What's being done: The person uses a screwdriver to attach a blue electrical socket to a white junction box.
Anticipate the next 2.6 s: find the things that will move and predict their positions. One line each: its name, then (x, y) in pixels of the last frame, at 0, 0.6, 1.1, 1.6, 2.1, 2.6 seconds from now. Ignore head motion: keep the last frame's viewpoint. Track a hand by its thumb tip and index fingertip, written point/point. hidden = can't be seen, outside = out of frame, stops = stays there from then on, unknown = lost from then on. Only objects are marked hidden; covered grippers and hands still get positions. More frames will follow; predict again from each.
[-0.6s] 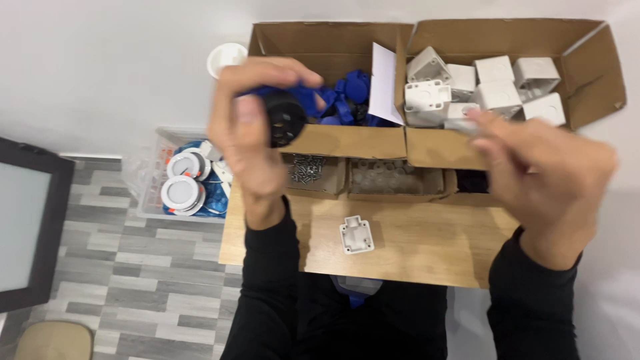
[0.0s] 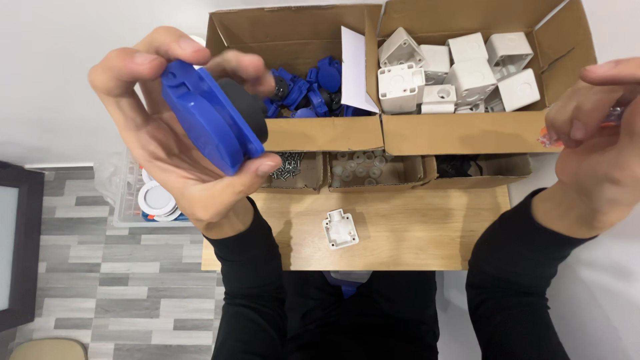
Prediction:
blue electrical socket with flip lid: (213, 115) (206, 129) (210, 117) (272, 102) (392, 107) (386, 123)
red-handled screwdriver: (600, 120) (590, 116) (589, 49) (527, 66) (413, 175) (481, 200)
left hand: (279, 161)/(159, 75) (279, 163)/(165, 81) (233, 176)/(182, 47) (265, 150)/(262, 37) (395, 106)/(407, 52) (366, 84)/(414, 85)
right hand: outside/(591, 77) (620, 74)/(565, 76) (584, 69)/(552, 62) (526, 77)/(524, 66) (384, 141)/(416, 83) (426, 158)/(414, 106)

